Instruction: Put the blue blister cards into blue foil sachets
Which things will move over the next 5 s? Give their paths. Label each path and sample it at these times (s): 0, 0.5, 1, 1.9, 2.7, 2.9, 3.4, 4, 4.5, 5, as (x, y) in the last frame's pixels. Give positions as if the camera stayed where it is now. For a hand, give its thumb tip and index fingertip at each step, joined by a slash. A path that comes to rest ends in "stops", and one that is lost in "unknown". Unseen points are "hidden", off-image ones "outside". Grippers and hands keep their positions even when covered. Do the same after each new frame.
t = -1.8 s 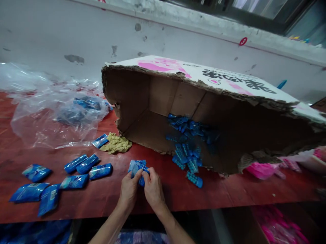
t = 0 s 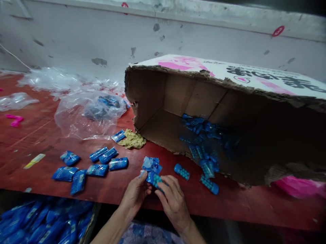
blue foil sachet: (153, 178) (148, 178) (154, 185) (151, 183) (149, 181) (151, 180) (146, 187) (149, 184) (152, 183) (102, 164)
blue blister card: (158, 182) (153, 183) (157, 192) hidden hidden hidden hidden hidden hidden hidden
left hand: (149, 172)/(149, 178) (152, 174)/(152, 176) (153, 181)/(159, 176) (155, 181)/(160, 181) (153, 181)/(158, 181) (150, 180)/(157, 187) (142, 172)/(141, 180) (148, 179)/(154, 176) (152, 178)/(156, 179) (110, 165)/(101, 161)
right hand: (160, 191)/(156, 184) (156, 189)/(152, 181) (162, 200)/(161, 166) (158, 189)/(161, 170) (156, 184)/(155, 171) (158, 182)/(157, 174) (148, 191)/(151, 176) (150, 198)/(157, 173) (157, 193)/(157, 173) (157, 172)/(156, 163)

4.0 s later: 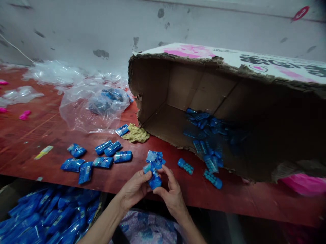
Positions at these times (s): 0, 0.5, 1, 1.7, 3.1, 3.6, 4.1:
blue foil sachet: (153, 177) (156, 176) (107, 157) stops
blue blister card: (185, 166) (185, 166) (185, 166) (185, 166) (176, 165) (171, 168) (168, 173)
blue foil sachet: hidden hidden (158, 160) (153, 171) (156, 174) (155, 174) (153, 172)
left hand: (152, 172)/(158, 169) (156, 171)/(160, 173) (115, 157)/(106, 153) (156, 167)/(155, 169) (154, 169)/(154, 174) (153, 169)/(152, 173) (152, 169)/(154, 172)
right hand: (154, 190)/(161, 166) (161, 185)/(161, 166) (160, 165)/(159, 157) (159, 170)/(156, 168) (176, 161)/(176, 153) (180, 171)/(179, 159) (171, 185)/(172, 171)

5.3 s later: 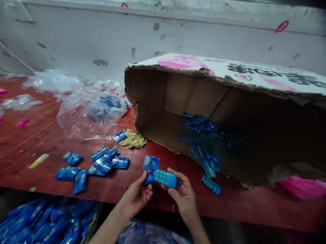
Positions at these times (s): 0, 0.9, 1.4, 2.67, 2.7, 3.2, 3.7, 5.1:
blue blister card: (165, 179) (162, 183) (163, 181) (156, 184) (154, 185) hidden hidden hidden
blue foil sachet: (149, 178) (149, 177) (149, 178) (152, 176) (152, 178) (157, 180) (157, 182) (111, 155)
left hand: (148, 173)/(150, 178) (147, 171)/(149, 177) (148, 171)/(149, 179) (151, 171)/(152, 175) (151, 172)/(152, 175) (158, 182)/(163, 179) (159, 182)/(166, 180) (145, 174)/(147, 172)
right hand: (171, 189)/(174, 175) (166, 197)/(168, 184) (170, 193)/(172, 178) (157, 194)/(157, 183) (156, 195)/(155, 185) (166, 195)/(167, 170) (164, 191)/(166, 170) (158, 164)/(157, 164)

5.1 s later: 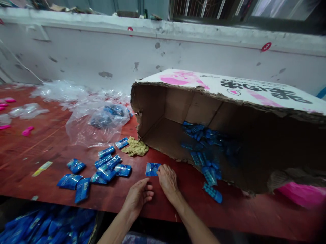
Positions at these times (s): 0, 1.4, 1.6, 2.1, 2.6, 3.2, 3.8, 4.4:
blue foil sachet: (154, 169) (157, 181) (160, 182) (159, 188) (153, 189) (152, 187) (150, 186) (149, 184)
blue blister card: hidden hidden hidden (199, 172) (175, 169) (169, 182) (169, 185) (170, 185)
left hand: (148, 182)/(149, 180) (160, 178)/(158, 181) (163, 184)/(161, 185) (157, 185)/(155, 189) (150, 184)/(150, 191) (150, 184)/(149, 189) (147, 186)/(148, 188) (146, 182)/(148, 187)
right hand: (160, 172)/(159, 172) (161, 176)/(160, 183) (164, 179)/(163, 188) (200, 177)/(200, 169) (174, 173)/(173, 165) (172, 177)/(172, 171) (173, 183)/(175, 175) (173, 187)/(179, 184)

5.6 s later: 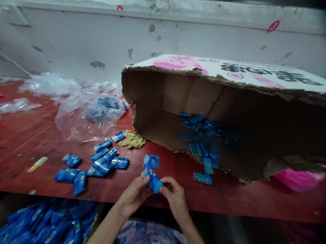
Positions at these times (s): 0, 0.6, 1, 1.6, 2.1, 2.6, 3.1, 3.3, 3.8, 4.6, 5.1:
blue foil sachet: (152, 179) (154, 181) (156, 181) (153, 177) (153, 178) (153, 182) (153, 179) (152, 180) (152, 183) (119, 153) (119, 153)
left hand: (151, 176)/(151, 177) (154, 180)/(158, 175) (156, 177)/(160, 176) (154, 175)/(158, 175) (154, 176)/(157, 174) (154, 179)/(157, 177) (152, 175)/(155, 177) (154, 176)/(156, 175) (156, 178)/(159, 177) (129, 170)/(127, 161) (144, 171)/(143, 169)
right hand: (159, 187)/(159, 182) (163, 191)/(161, 169) (164, 186)/(163, 170) (159, 187)/(160, 173) (158, 190)/(162, 172) (158, 192)/(160, 171) (159, 188)/(162, 170) (156, 191)/(161, 172) (158, 191)/(162, 171) (155, 161)/(154, 160) (156, 160)/(155, 162)

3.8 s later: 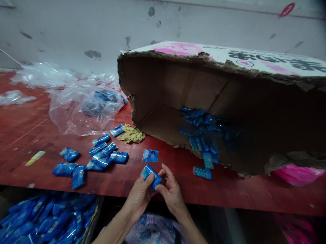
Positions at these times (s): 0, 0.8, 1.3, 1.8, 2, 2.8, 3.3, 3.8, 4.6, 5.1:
blue foil sachet: (152, 178) (118, 147) stops
blue foil sachet: hidden (151, 156) (151, 156) (147, 162) (151, 166) (155, 171) (153, 171) (151, 169) stops
blue blister card: (202, 173) (202, 173) (202, 173) (202, 173) (202, 173) (202, 173) (189, 169) (166, 175) (164, 178) (158, 178)
left hand: (156, 173)/(158, 172) (128, 164)/(125, 155) (143, 165)/(142, 164) (149, 164)/(148, 166) (150, 166)/(150, 166) (159, 171)/(157, 172) (152, 170)/(151, 174) (152, 169)/(151, 174) (150, 169)/(152, 170) (152, 169)/(152, 170)
right hand: (157, 185)/(162, 166) (155, 156)/(153, 155) (156, 155)/(154, 157) (153, 165)/(152, 166) (153, 164)/(153, 164) (160, 166)/(160, 175) (189, 172)/(188, 164) (164, 179)/(164, 167) (161, 182)/(161, 171) (158, 183)/(155, 172)

